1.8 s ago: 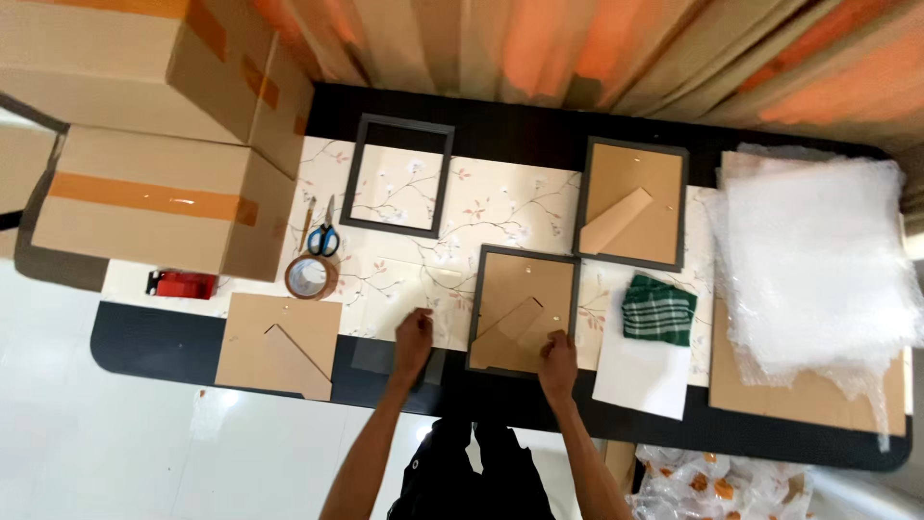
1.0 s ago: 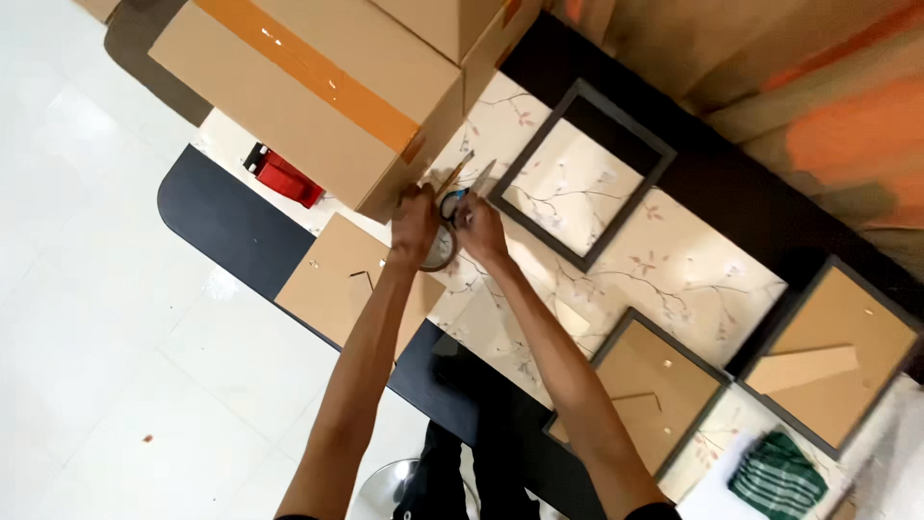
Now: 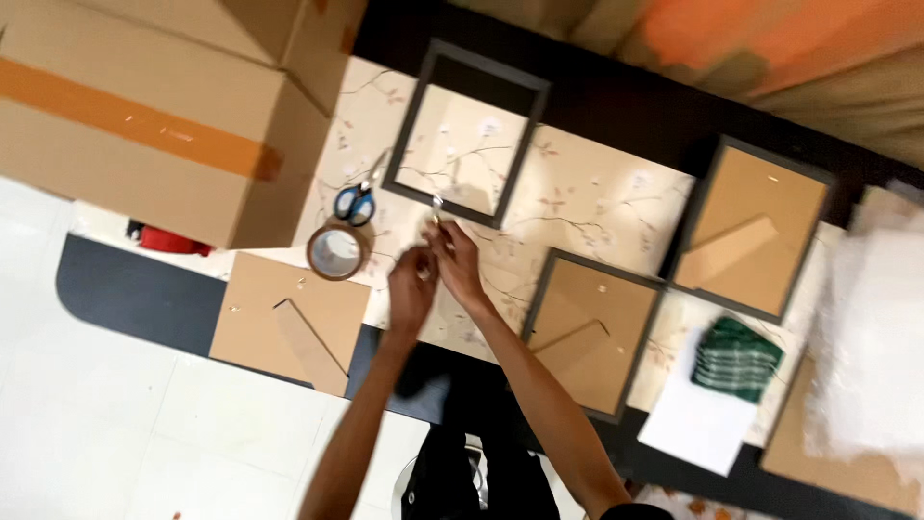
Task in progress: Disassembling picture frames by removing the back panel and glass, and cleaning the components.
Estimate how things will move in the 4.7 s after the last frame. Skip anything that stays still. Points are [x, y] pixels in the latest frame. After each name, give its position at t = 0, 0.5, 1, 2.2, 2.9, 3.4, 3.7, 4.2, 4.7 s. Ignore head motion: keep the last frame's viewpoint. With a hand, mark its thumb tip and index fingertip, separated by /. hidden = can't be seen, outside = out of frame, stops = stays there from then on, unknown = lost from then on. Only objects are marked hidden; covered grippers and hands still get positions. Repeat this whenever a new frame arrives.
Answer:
small craft knife: [437, 220] [583, 337] [564, 335] [553, 334] [558, 334] [561, 334] [563, 335] [572, 329] [573, 329]
left hand: [432, 253]/[430, 255] [532, 360]/[530, 344] [532, 355]/[527, 331] [532, 352]/[527, 328] [529, 350]/[528, 330] [531, 354]/[529, 338] [538, 356]/[531, 334] [540, 325]/[529, 313] [532, 321]/[525, 316]
right hand: [432, 228]/[428, 225] [591, 342]/[585, 332] [576, 345]/[566, 331] [559, 351]/[553, 331] [541, 354]/[547, 342] [544, 360]/[557, 336] [574, 349]/[567, 337] [579, 350]/[575, 335] [580, 348]/[574, 333]

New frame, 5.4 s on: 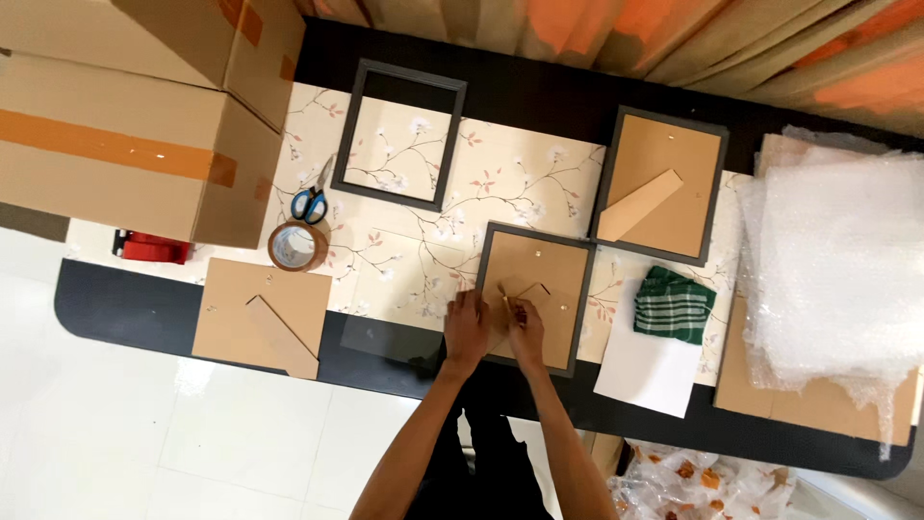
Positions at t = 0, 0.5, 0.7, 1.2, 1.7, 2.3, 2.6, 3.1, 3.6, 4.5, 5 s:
small craft knife: [505, 300] [441, 278] [356, 229] [316, 211] [283, 197] stops
brown backing panel with stand: [534, 298] [534, 298] [534, 298] [534, 298] [534, 298] [534, 296] [534, 299] [533, 301] [546, 300] [342, 314] [255, 337]
left hand: [482, 301]/[477, 294] [435, 273]/[435, 269] [367, 224]/[365, 223] [279, 194]/[276, 203] [366, 221]/[358, 216] [510, 333]/[515, 306] [511, 335]/[514, 315] [509, 336]/[512, 320] [513, 330]/[507, 312] [309, 359]/[314, 360] [257, 389]/[255, 391]
right hand: [512, 313]/[506, 299] [448, 296]/[446, 277] [466, 296]/[467, 282] [552, 331]/[550, 324] [560, 324]/[559, 314] [559, 332]/[558, 318] [568, 339]/[566, 326] [575, 335]/[579, 326] [588, 327]/[580, 328] [480, 317]/[470, 324] [461, 339]/[456, 342]

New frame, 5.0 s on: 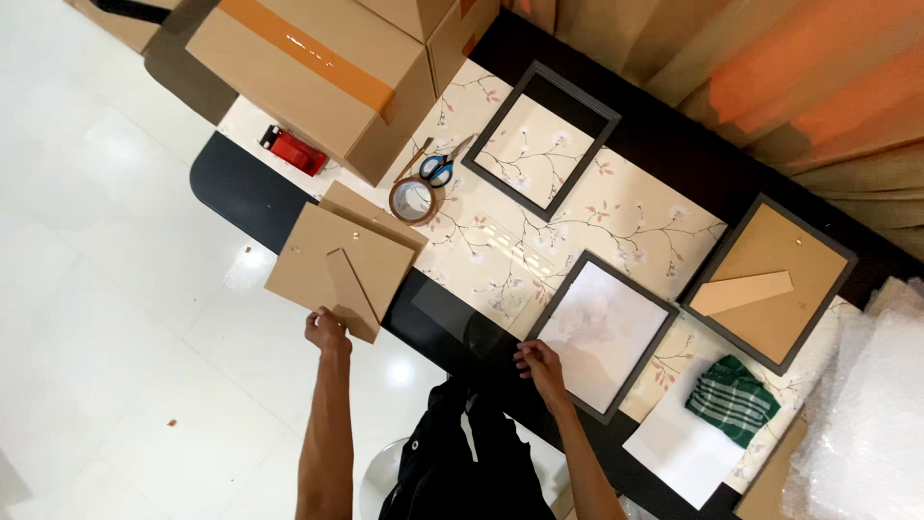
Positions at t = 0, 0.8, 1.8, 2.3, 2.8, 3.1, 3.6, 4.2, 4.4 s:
brown backing panel with stand: [341, 267] [340, 244] [355, 251] stops
green plaid cloth: [732, 400] [732, 400] [748, 392] [777, 492] [683, 330] [655, 245] [646, 250] stops
left hand: [322, 312]/[320, 313] [318, 280]/[303, 282] [550, 343]/[551, 333] [560, 346]/[556, 325] [565, 362]/[557, 323] [562, 359]/[557, 320] [562, 351]/[559, 321] stops
right hand: [526, 348]/[518, 348] [586, 367]/[581, 364] [735, 410]/[772, 421] [755, 506]/outside [688, 353]/[716, 348] [658, 264]/[681, 262] [635, 348]/[660, 334] [629, 336]/[648, 327] [644, 340]/[655, 344]

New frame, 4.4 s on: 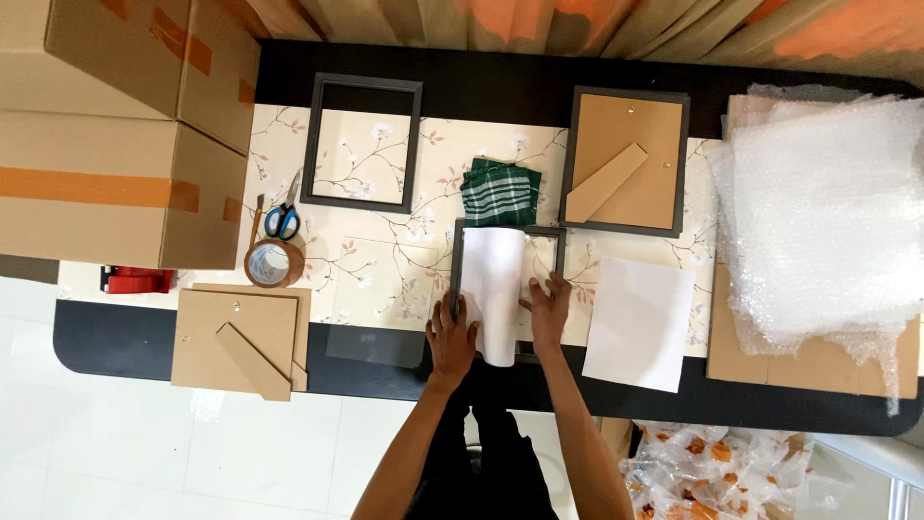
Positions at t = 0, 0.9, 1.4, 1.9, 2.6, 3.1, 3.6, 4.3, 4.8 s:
green plaid cloth: [500, 192] [500, 192] [500, 192] [500, 192] [501, 186] [505, 195] [502, 225] [504, 239] [490, 314]
faintly printed paper sheet: [492, 295] [565, 306] [647, 324] stops
left hand: [476, 322]/[461, 299] [463, 325]/[464, 304] [478, 357]/[469, 326] [470, 355]/[466, 327] [477, 348]/[452, 311] [476, 347]/[450, 307] [473, 347]/[452, 298] stops
right hand: [531, 277]/[549, 273] [607, 316]/[607, 320] [699, 332]/[699, 333] [689, 333]/[699, 332] [486, 222]/[494, 180] [509, 227]/[502, 209] [494, 254]/[482, 227] [488, 266]/[485, 250] [478, 340]/[476, 325]

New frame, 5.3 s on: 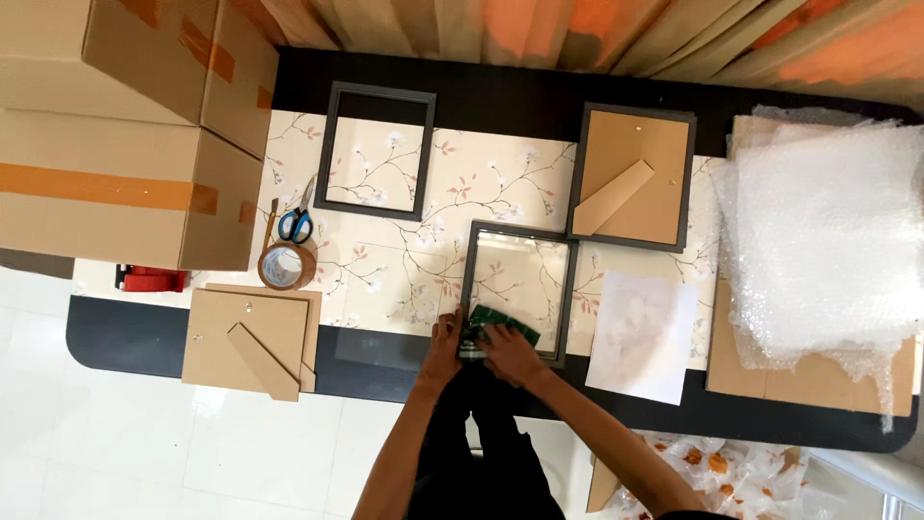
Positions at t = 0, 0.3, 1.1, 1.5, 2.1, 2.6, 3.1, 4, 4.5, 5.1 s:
green plaid cloth: [498, 328] [524, 284] [508, 253] [534, 250] [540, 265] [575, 274] [577, 341] [527, 340] [516, 332] [515, 312]
left hand: [465, 353]/[459, 308] [478, 357]/[460, 307] [480, 356]/[460, 306] [477, 356]/[461, 306] [487, 363]/[463, 311] [489, 359]/[463, 310] [489, 359]/[464, 309] [478, 359]/[463, 309] [481, 355]/[464, 310] [488, 358]/[462, 309]
right hand: [480, 354]/[479, 339] [506, 312]/[512, 299] [492, 268]/[495, 253] [520, 265]/[525, 252] [526, 277]/[528, 260] [560, 291]/[561, 272] [562, 365]/[563, 348] [512, 369]/[509, 349] [510, 356]/[504, 340] [505, 336]/[501, 319]

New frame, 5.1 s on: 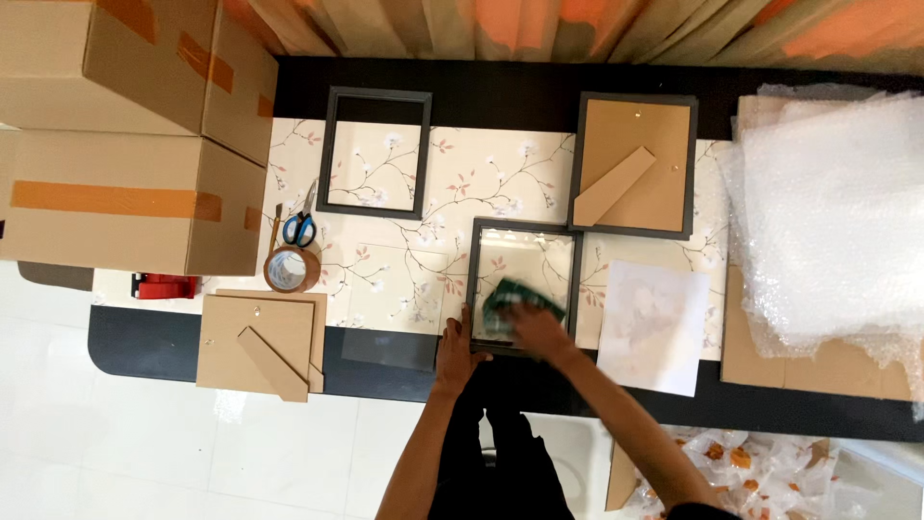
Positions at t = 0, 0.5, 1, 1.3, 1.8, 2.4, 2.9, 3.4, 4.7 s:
green plaid cloth: [517, 305] [505, 293] [498, 264] [565, 256] [553, 341] [536, 261] [548, 275] [630, 267] [514, 171]
left hand: [493, 353]/[464, 305] [493, 356]/[464, 306] [492, 357]/[464, 306] [491, 354]/[463, 305] [493, 354]/[465, 304] [469, 290]/[470, 286] [465, 284]/[471, 268] [470, 300]/[470, 276] [472, 301]/[463, 277]
right hand: [507, 330]/[503, 313] [492, 319]/[490, 301] [483, 284]/[480, 263] [545, 270]/[547, 249] [538, 360]/[536, 332] [518, 274]/[520, 253] [531, 293]/[532, 276] [620, 277]/[630, 260] [573, 314]/[584, 303]

